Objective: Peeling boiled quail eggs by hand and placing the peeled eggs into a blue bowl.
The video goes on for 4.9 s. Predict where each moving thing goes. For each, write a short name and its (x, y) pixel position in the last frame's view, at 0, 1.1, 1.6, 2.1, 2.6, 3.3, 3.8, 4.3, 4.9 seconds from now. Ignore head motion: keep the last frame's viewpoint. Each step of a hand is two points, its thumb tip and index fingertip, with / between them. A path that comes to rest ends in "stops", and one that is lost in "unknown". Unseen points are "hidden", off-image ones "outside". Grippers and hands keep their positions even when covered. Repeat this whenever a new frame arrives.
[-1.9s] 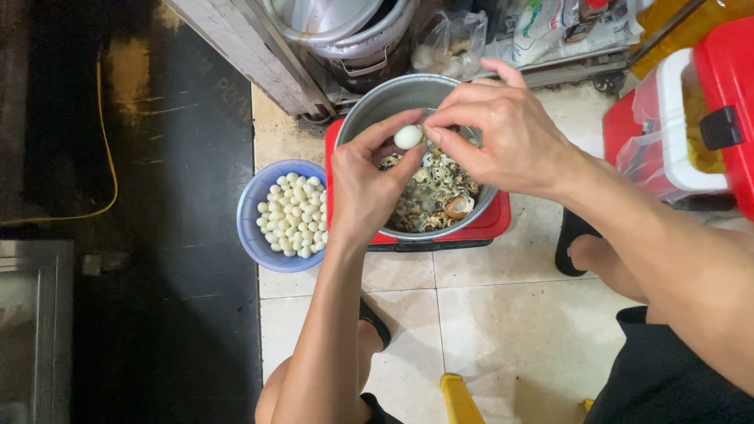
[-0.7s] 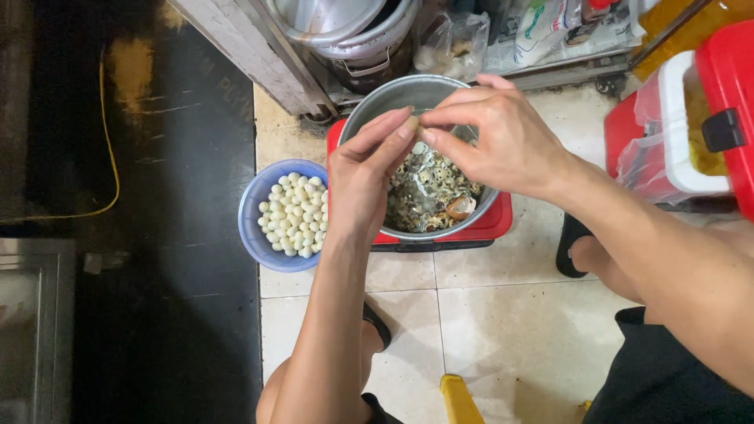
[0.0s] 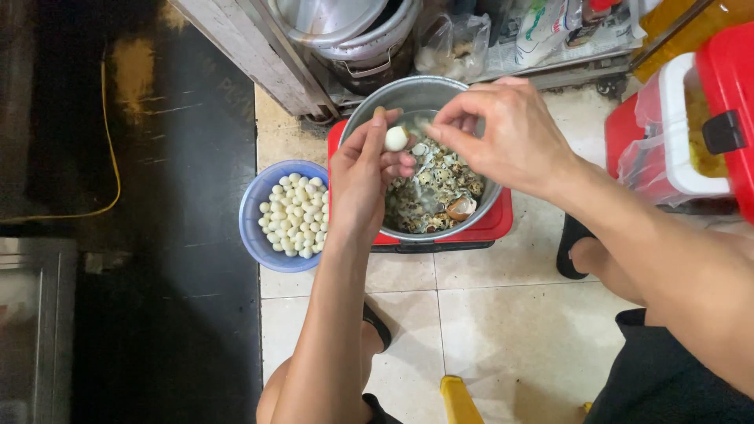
quail egg: (396, 139) (405, 145) (404, 142) (406, 144) (406, 143) (423, 128) (432, 120) (427, 122) (425, 120)
left hand: (376, 119)/(400, 116) (391, 117)/(404, 141) (390, 120)/(410, 129) (393, 118)/(410, 135) (393, 127)/(398, 110) (351, 120)/(346, 103) (356, 122)/(357, 111) (361, 127)/(362, 119) (363, 125)/(361, 116)
right hand: (436, 126)/(443, 121) (432, 148)/(422, 137) (436, 137)/(431, 122) (429, 146)/(426, 134) (453, 161)/(431, 131) (419, 133)/(431, 123) (423, 134)/(433, 126) (431, 140)/(422, 116) (426, 139)/(427, 124)

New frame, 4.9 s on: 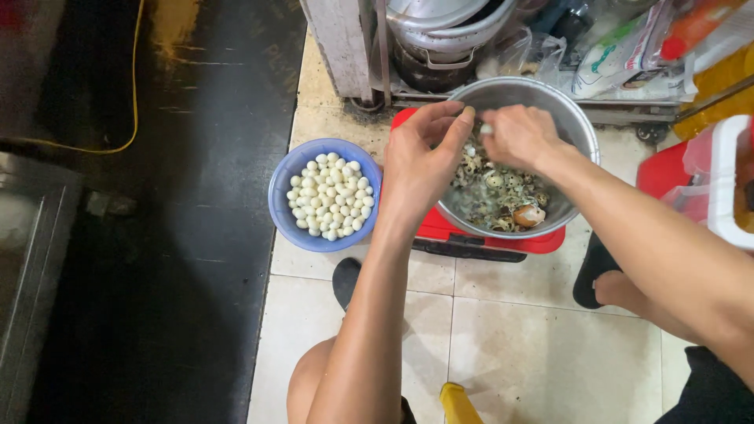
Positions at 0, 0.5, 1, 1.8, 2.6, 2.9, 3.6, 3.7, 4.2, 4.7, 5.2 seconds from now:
left hand: (469, 116)/(458, 107) (427, 83)/(425, 74) (388, 78)/(392, 69) (498, 122)/(513, 132) (500, 107)/(513, 109) (503, 108)/(506, 120) (500, 119)/(511, 115) (499, 121)/(510, 114) (500, 121)/(508, 111) (504, 123)/(510, 112) (495, 120)/(500, 104)
right hand: (484, 147)/(486, 133) (432, 174)/(436, 158) (487, 147)/(485, 142) (522, 146)/(520, 119) (551, 122)/(541, 106) (546, 131)/(542, 118) (558, 122)/(554, 114) (560, 120)/(556, 112) (551, 136)/(547, 122) (560, 122)/(554, 115) (545, 134)/(539, 119)

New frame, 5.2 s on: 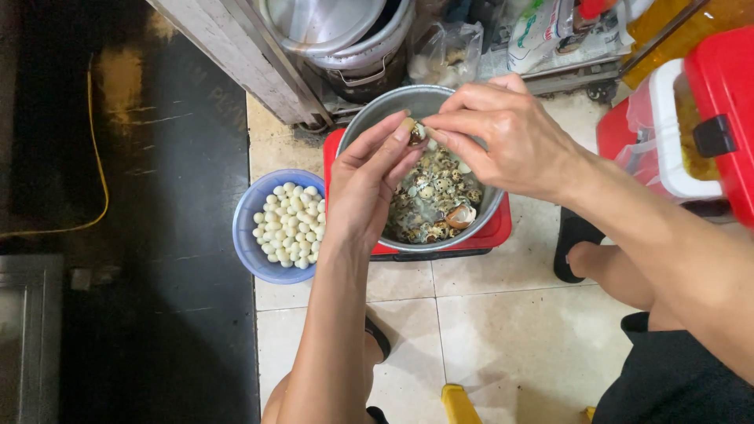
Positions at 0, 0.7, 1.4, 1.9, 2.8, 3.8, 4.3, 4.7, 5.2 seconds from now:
quail egg: (417, 133) (418, 135) (413, 137) (407, 138) (413, 143) (409, 135) (401, 136) (398, 131) (395, 124)
left hand: (396, 135)/(403, 115) (399, 136)/(403, 118) (401, 143)/(410, 121) (427, 146)/(414, 117) (430, 146)/(417, 129) (430, 146)/(414, 117) (425, 147)/(410, 116) (413, 144)/(401, 106) (406, 142)/(393, 102)
right hand: (441, 141)/(431, 127) (443, 141)/(433, 128) (445, 137)/(443, 129) (444, 138)/(423, 115) (439, 148)/(435, 139) (443, 132)/(438, 125) (445, 131)/(441, 124) (454, 118)/(451, 108) (449, 137)/(448, 128)

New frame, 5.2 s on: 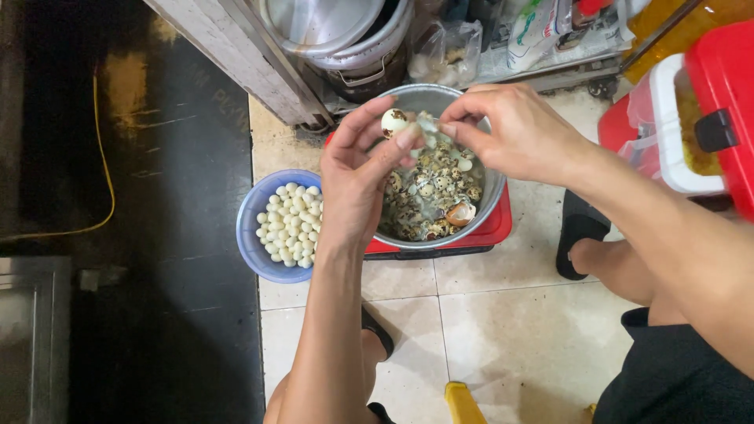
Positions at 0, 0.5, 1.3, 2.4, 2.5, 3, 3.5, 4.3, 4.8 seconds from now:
quail egg: (394, 122) (406, 133) (393, 135) (402, 133) (401, 131) (403, 132) (375, 128) (415, 190) (414, 163)
left hand: (405, 140)/(391, 100) (420, 141)/(406, 113) (420, 145)/(406, 117) (423, 147)/(408, 115) (421, 145)/(406, 111) (419, 144)/(405, 115) (384, 128)/(380, 106) (373, 122)/(386, 122) (401, 157)/(401, 151)
right hand: (447, 134)/(447, 125) (429, 141)/(430, 127) (445, 132)/(437, 123) (442, 112)/(447, 116) (440, 113)/(444, 108) (432, 113)/(446, 114) (480, 67)/(467, 77) (474, 178)/(443, 163) (439, 171)/(439, 169)

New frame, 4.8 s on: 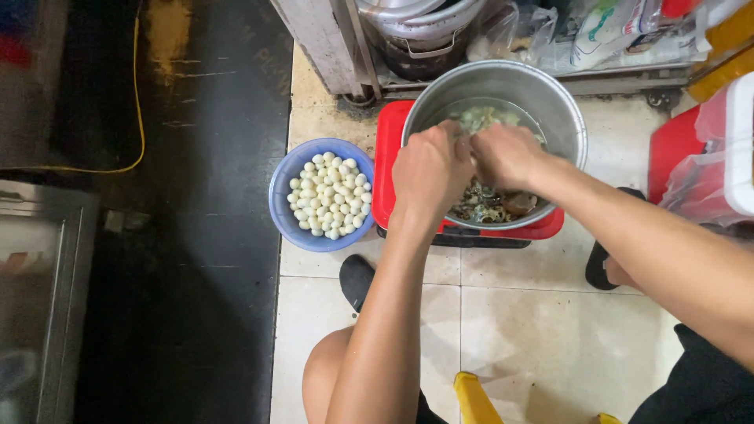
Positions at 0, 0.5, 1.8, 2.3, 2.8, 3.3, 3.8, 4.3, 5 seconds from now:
quail egg: (464, 150) (465, 124) (470, 120) (354, 149) hidden hidden hidden hidden hidden
left hand: (462, 138)/(460, 133) (479, 197)/(477, 188) (530, 178)/(533, 176) (525, 170)/(519, 158) (528, 135)/(505, 138) (492, 95)/(498, 139) (482, 81)/(479, 135) (497, 85)/(472, 136) (496, 91)/(486, 121)
right hand: (484, 162)/(483, 161) (477, 141)/(464, 115) (469, 121)/(466, 124) (356, 160)/(350, 143) (486, 108)/(480, 92) (511, 136)/(510, 115) (522, 122)/(510, 109) (522, 127)/(517, 117) (522, 126)/(516, 113)

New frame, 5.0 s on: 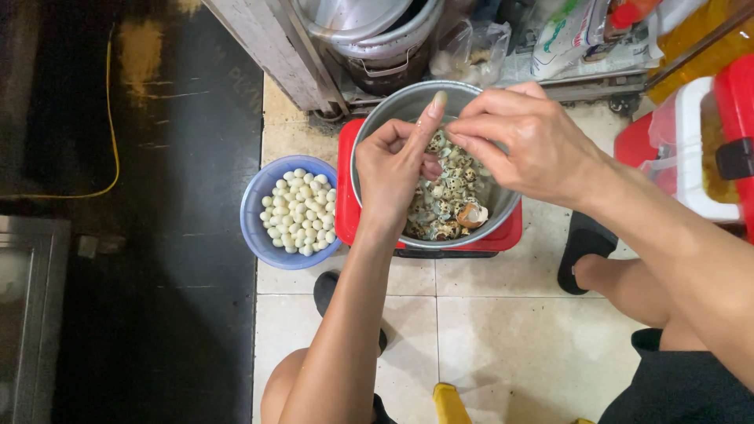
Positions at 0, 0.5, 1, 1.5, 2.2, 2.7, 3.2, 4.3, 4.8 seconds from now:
left hand: (434, 111)/(431, 139) (429, 117)/(440, 127) (429, 119)/(436, 115) (432, 127)/(438, 114) (432, 129)/(441, 118) (424, 127)/(430, 111) (426, 132)/(432, 112) (449, 143)/(438, 120) (448, 144)/(439, 120)
right hand: (461, 145)/(454, 132) (469, 132)/(465, 123) (466, 137)/(457, 124) (476, 126)/(468, 115) (469, 133)/(462, 125) (463, 143)/(454, 128) (468, 135)/(463, 124) (461, 142)/(455, 132) (460, 144)/(455, 134)

